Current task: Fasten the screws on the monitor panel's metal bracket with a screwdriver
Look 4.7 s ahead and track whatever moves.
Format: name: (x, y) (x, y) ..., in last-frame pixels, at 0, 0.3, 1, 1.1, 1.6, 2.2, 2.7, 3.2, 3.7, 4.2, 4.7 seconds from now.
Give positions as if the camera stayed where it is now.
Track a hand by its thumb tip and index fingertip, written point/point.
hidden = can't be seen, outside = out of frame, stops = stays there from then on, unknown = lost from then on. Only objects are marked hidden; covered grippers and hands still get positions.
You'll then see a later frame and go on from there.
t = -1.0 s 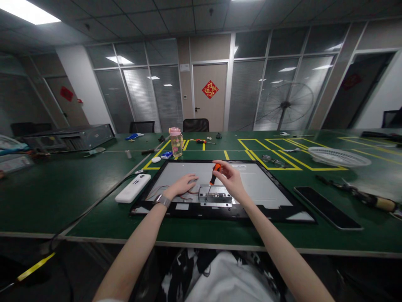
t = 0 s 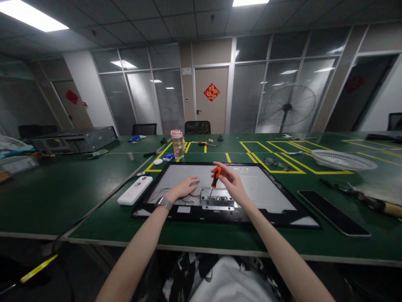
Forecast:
orange and black screwdriver: (215, 180) (214, 181) (230, 176) (229, 177) (226, 177) (225, 177) (226, 178) (227, 180) (228, 180) (232, 181) (232, 183)
right hand: (219, 175)/(214, 163) (215, 176)/(213, 165) (227, 168)/(227, 160) (225, 169)/(225, 162) (224, 170)/(222, 164) (222, 171)/(220, 166) (221, 171)/(220, 169) (228, 167)/(223, 169) (230, 166)/(227, 168) (234, 163)/(232, 171) (230, 166)/(233, 175)

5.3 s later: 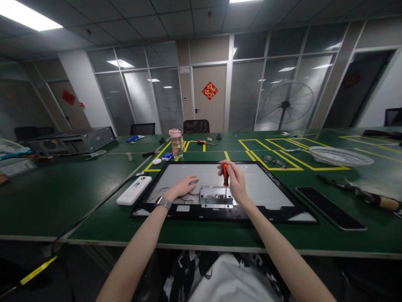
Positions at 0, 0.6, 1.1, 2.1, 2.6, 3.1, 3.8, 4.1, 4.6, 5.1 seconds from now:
right hand: (228, 165)/(220, 165) (229, 167)/(220, 165) (225, 167)/(222, 166) (225, 166)/(224, 168) (228, 165)/(221, 166) (232, 170)/(228, 168) (235, 172)/(229, 164) (234, 171)/(229, 166) (234, 171)/(229, 166) (231, 172)/(228, 165)

